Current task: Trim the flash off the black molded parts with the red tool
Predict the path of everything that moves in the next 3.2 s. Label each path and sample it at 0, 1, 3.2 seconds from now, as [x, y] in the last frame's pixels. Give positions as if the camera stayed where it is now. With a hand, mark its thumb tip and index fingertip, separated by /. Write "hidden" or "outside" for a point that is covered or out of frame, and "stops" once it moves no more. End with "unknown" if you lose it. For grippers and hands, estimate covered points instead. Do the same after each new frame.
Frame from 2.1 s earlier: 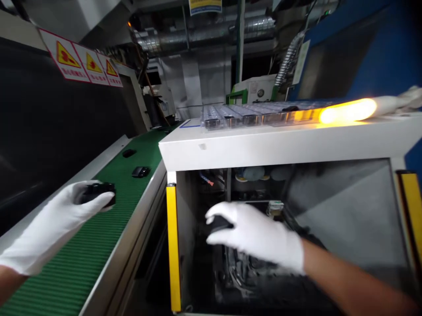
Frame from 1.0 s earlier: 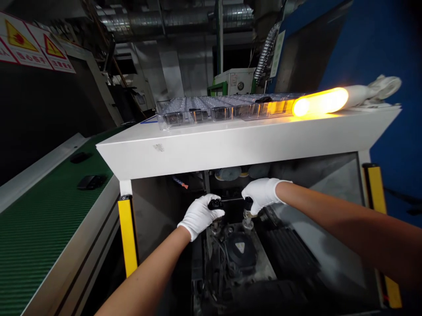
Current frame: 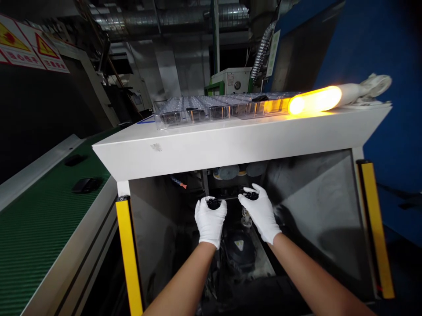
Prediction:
black molded plastic part: [251, 196] [248, 204] hidden
left hand: [223, 201]/[216, 201] [203, 214]/[204, 208] [249, 203]/[244, 199]
right hand: [241, 194]/[252, 183] [252, 204]/[252, 198] [259, 199]/[257, 196]

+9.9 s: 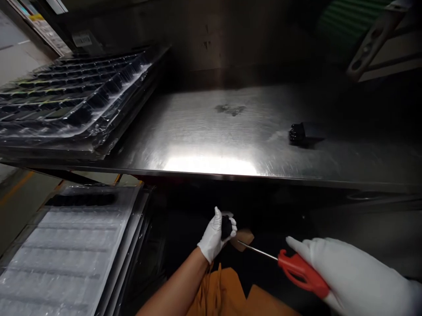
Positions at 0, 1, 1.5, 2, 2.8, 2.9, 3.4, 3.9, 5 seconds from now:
black molded plastic part: [226, 227] [229, 224] [238, 226] [241, 232] [238, 230] [238, 230] [236, 229] [233, 224] [234, 227]
red air gun with metal nozzle: [302, 272] [296, 259] [302, 262] [302, 263] [298, 259] [300, 269] [301, 264] [299, 266] [298, 254]
left hand: [216, 206]/[232, 217] [228, 206]/[232, 216] [251, 234]/[243, 221] [253, 241]/[243, 226] [241, 234]/[244, 225] [240, 233]/[244, 223] [239, 234]/[241, 227] [242, 230]/[241, 221] [240, 232]/[243, 224]
right hand: [310, 272]/[284, 244] [317, 263]/[295, 246] [317, 272]/[308, 260] [316, 268]/[310, 261] [325, 271]/[304, 258] [328, 278]/[308, 264] [312, 267]/[310, 262] [316, 264]/[308, 261] [319, 260]/[311, 260]

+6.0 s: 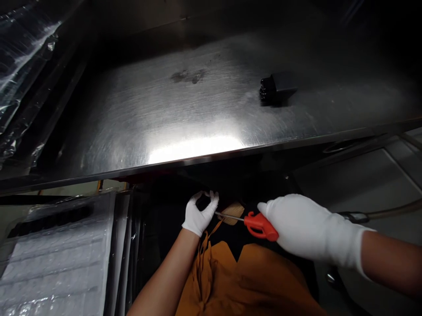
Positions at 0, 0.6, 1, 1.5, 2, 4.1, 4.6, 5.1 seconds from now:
black molded plastic part: [203, 202] [203, 202] [203, 203] [208, 202] [207, 202] [221, 208] stops
red air gun with metal nozzle: [261, 226] [257, 214] [259, 221] [267, 224] [274, 220] [295, 245] [265, 215] [270, 208]
left hand: [202, 193]/[203, 192] [201, 193]/[202, 192] [202, 193]/[203, 192] [204, 192]/[205, 194] [205, 194]/[204, 192] [221, 211]/[229, 196] [220, 213]/[226, 195] [219, 211]/[225, 196]
right hand: [278, 225]/[271, 224] [271, 221]/[268, 221] [275, 223]/[269, 223] [285, 221]/[271, 217] [283, 224]/[285, 225] [342, 262]/[336, 260] [292, 223]/[279, 218] [298, 218]/[283, 216]

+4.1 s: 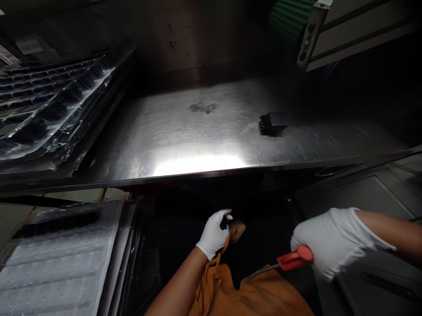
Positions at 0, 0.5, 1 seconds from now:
red air gun with metal nozzle: [294, 259] [266, 230] [271, 223]
right hand: [336, 276]/[330, 274] [292, 238]/[279, 234] [296, 233]/[283, 232]

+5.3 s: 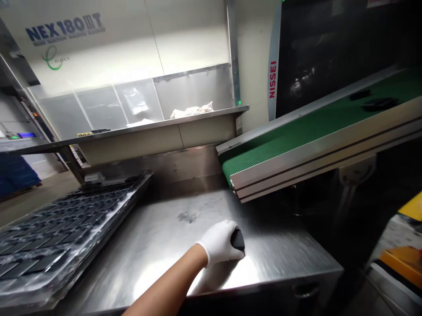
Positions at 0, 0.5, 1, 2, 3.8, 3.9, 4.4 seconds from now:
black molded plastic part: [237, 241] [234, 240] outside outside stops
left hand: [243, 258]/[239, 233] [239, 259]/[235, 240] outside outside outside outside outside

